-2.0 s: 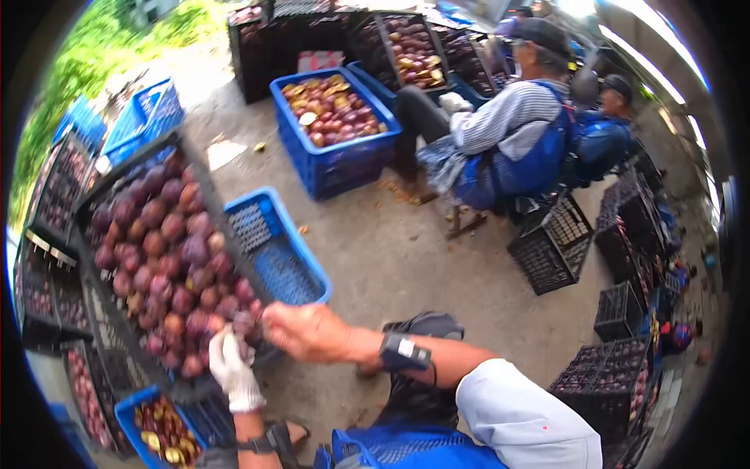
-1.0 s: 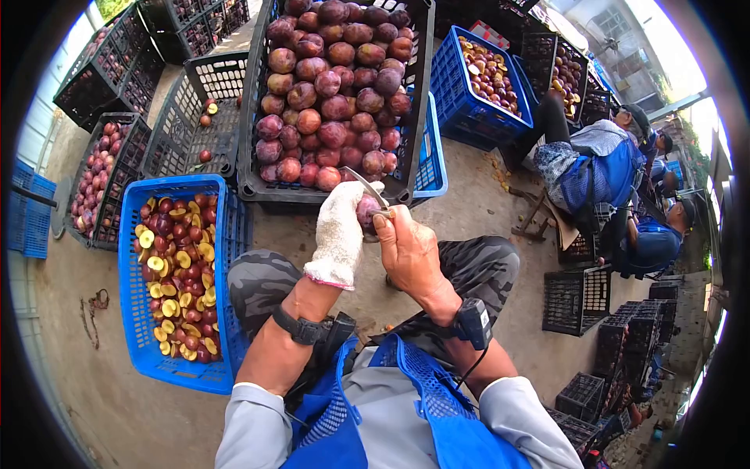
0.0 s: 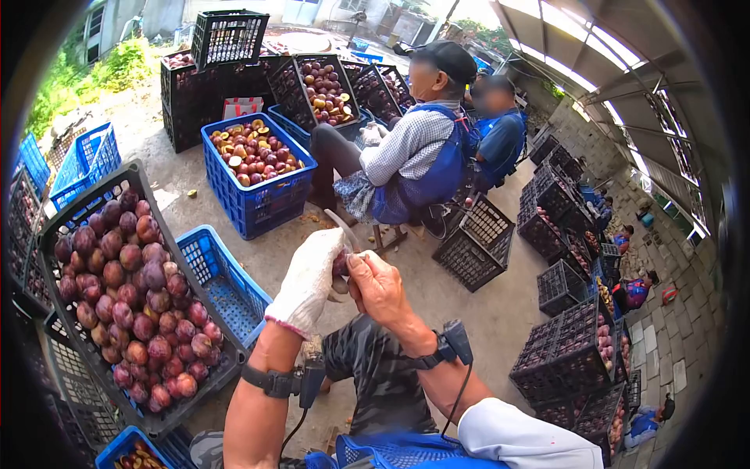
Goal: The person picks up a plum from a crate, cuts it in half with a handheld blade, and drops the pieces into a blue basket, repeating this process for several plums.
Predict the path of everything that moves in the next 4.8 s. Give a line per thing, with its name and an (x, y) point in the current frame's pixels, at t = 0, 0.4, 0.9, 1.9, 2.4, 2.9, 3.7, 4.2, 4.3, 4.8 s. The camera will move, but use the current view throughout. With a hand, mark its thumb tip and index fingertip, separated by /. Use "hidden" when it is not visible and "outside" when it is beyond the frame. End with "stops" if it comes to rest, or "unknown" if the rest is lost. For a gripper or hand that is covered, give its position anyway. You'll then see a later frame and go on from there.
curved knife with red handle: (353, 244) (252, 326) (219, 350) (218, 390) (222, 378) (216, 364) (244, 412) (293, 426) (277, 335) (233, 372)
purple plum: (342, 265) (248, 339) (228, 364) (188, 384) (206, 373) (202, 364) (222, 411) (286, 447) (257, 429) (240, 398)
left hand: (332, 240)/(343, 236) (225, 322)/(250, 322) (203, 350)/(228, 334) (158, 374)/(181, 356) (173, 363)/(207, 350) (177, 370)/(194, 346) (223, 415)/(215, 388) (299, 457)/(291, 436) (252, 430)/(248, 399) (219, 395)/(234, 379)
right hand: (355, 255)/(351, 274) (254, 338)/(260, 352) (237, 370)/(240, 362) (228, 407)/(235, 405) (230, 394)/(236, 389) (219, 381)/(222, 383) (247, 414)/(269, 426) (298, 431)/(313, 419) (291, 389)/(307, 387) (232, 394)/(229, 387)

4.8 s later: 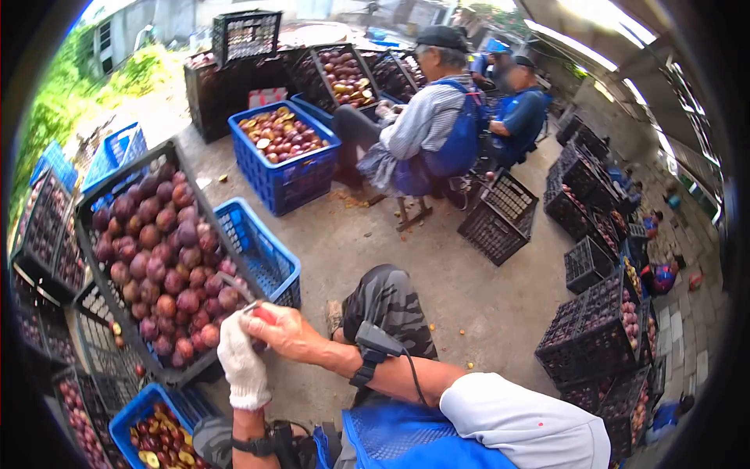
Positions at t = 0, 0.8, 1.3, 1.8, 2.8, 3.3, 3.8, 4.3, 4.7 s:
curved knife with red handle: (250, 303) (220, 284) (82, 255) (141, 291) (179, 351) (189, 355) (193, 364) (204, 366) (196, 358)
purple plum: (253, 328) (221, 327) hidden hidden hidden hidden hidden hidden hidden
red plum: (207, 334) (207, 334) (207, 334) (207, 334) (206, 337) (206, 345) (195, 347) (205, 345) (195, 336)
left hand: (234, 322)/(251, 311) (197, 325)/(214, 323) (134, 407)/(140, 388) (145, 363)/(151, 347) (169, 357)/(172, 339) (167, 359)/(178, 337) (153, 365)/(164, 343) (165, 366)/(177, 345) (168, 362)/(166, 343)
right hand: (246, 320)/(245, 320) (225, 289)/(222, 320) (82, 275)/(96, 275) (145, 317)/(155, 311) (185, 364)/(188, 356) (196, 372)/(200, 365) (201, 377)/(212, 371) (210, 379)/(220, 374) (200, 368)/(216, 376)

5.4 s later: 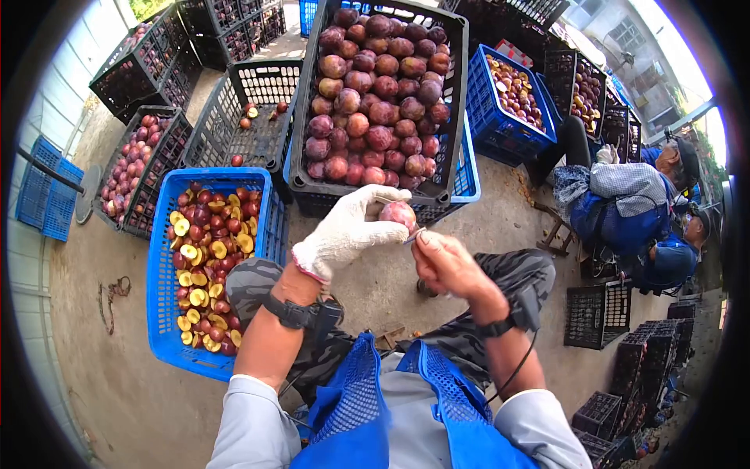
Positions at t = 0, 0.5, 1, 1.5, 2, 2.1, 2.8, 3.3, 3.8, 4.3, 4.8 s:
curved knife with red handle: (414, 232) (415, 269) (509, 118) (423, 173) (397, 155) (395, 161) (413, 138) (353, 87) (388, 126) (366, 172) (374, 180)
red plum: (397, 218) (397, 274) (392, 201) (401, 199) (372, 177) (377, 180) (397, 167) hidden hidden hidden hidden
red-yellow plum: (374, 177) (374, 177) (374, 177) (374, 177) (374, 177) (374, 177) (374, 177) (362, 179) (350, 181) (365, 191) (371, 193)
left hand: (402, 233)/(408, 199) (399, 295)/(409, 265) (382, 185)/(406, 181) (393, 190)/(398, 187) (359, 164)/(369, 161) (373, 171)/(379, 170) (221, 178)/(252, 160) (260, 160)/(286, 152) (310, 152)/(344, 154) (336, 158)/(361, 161) (351, 157)/(373, 158)
right hand: (422, 233)/(425, 262) (418, 276)/(428, 283) (489, 143)/(489, 154) (408, 188)/(401, 184) (367, 166)/(373, 168) (369, 172)/(379, 173) (403, 146)/(392, 167) (336, 105)/(362, 100) (366, 149)/(372, 143) (366, 186)/(377, 185) (377, 195)/(387, 208)

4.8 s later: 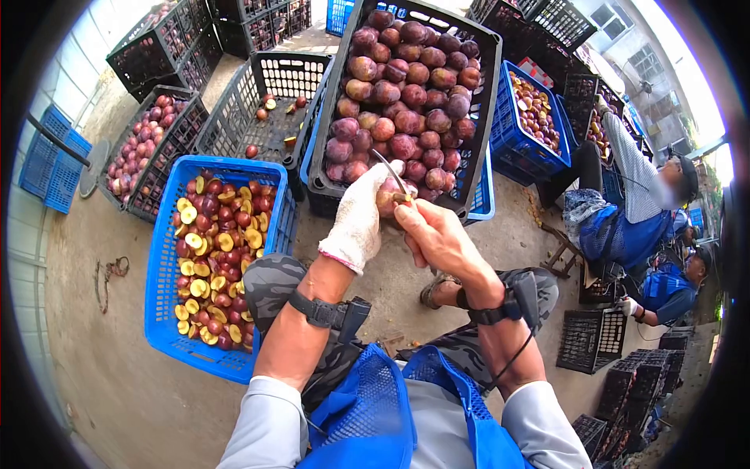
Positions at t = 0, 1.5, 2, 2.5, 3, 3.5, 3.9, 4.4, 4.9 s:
curved knife with red handle: (402, 191) (389, 212) (405, 213) (404, 200) (405, 213) (438, 232) (421, 244) (439, 293) (438, 189)
red-yellow plum: (390, 200) (378, 195) (392, 197) (384, 189) (388, 190) (408, 218) (395, 224) (404, 300) (415, 211)
left hand: (381, 165)/(402, 167) (343, 163)/(373, 178) (371, 160)/(400, 180) (377, 177)/(390, 161) (396, 190)/(400, 170) (422, 229)/(415, 191) (404, 238)/(409, 208) (430, 322)/(437, 297) (398, 195)/(407, 192)
right hand: (405, 207)/(412, 220) (385, 230)/(393, 229) (405, 227)/(408, 238) (408, 208)/(410, 232) (408, 220)/(400, 244) (444, 234)/(442, 263) (427, 244)/(432, 272) (444, 287)/(464, 289) (419, 206)/(414, 201)

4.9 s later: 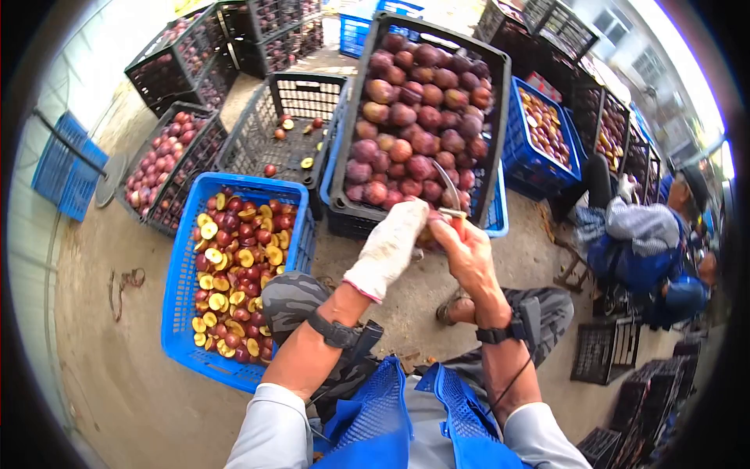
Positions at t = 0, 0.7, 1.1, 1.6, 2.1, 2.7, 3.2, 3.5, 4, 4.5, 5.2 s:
curved knife with red handle: (454, 208) (439, 190) (454, 222) (497, 203) (391, 100) (420, 199) (422, 218) (421, 224) (430, 235) (430, 241) (415, 248)
red-yellow plum: (431, 229) (429, 209) (452, 227) (429, 216) hidden hidden hidden hidden hidden hidden hidden
red plum: hidden (374, 192) (374, 192) (374, 192) (374, 192) (402, 209) (410, 222) (411, 228) (414, 235) (392, 226) (397, 227)
left hand: (417, 214)/(424, 210) (408, 190)/(422, 199) (445, 204)/(459, 215) (362, 178)/(404, 187) (302, 191)/(332, 183) (374, 190)/(402, 191) (395, 195)/(422, 205) (404, 208)/(422, 209) (413, 210)/(427, 214) (365, 194)/(410, 213) (361, 197)/(408, 216)
right hand: (437, 223)/(432, 219) (419, 201)/(431, 201) (452, 224)/(459, 211) (485, 211)/(477, 229) (391, 121)/(402, 119) (407, 218)/(422, 196) (425, 233)/(431, 235) (419, 237)/(429, 241) (428, 253)/(425, 261) (436, 256)/(439, 255) (416, 266)/(421, 267)

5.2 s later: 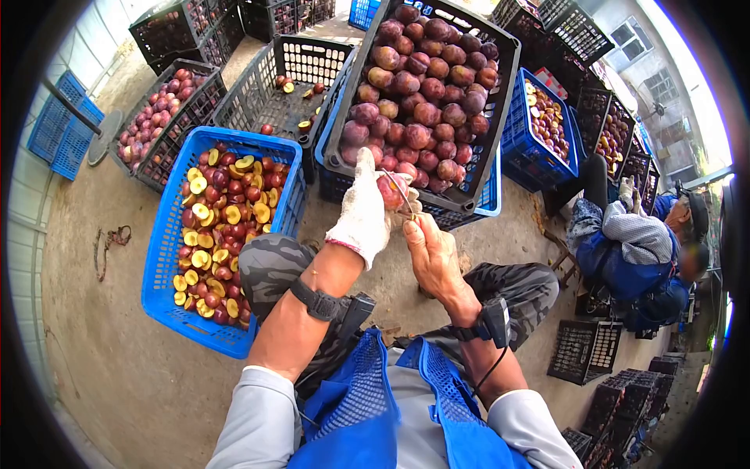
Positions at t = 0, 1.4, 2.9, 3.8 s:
curved knife with red handle: (409, 208) (434, 235) (480, 209) (433, 187)
red plum: (391, 190) (426, 218) (467, 222) (424, 208)
left hand: (358, 152)/(404, 177) (438, 219)/(431, 184) (464, 206)/(463, 208) (423, 191)/(428, 194)
right hand: (409, 226)/(413, 229) (440, 240)/(429, 264) (468, 209)/(452, 213) (424, 198)/(433, 197)

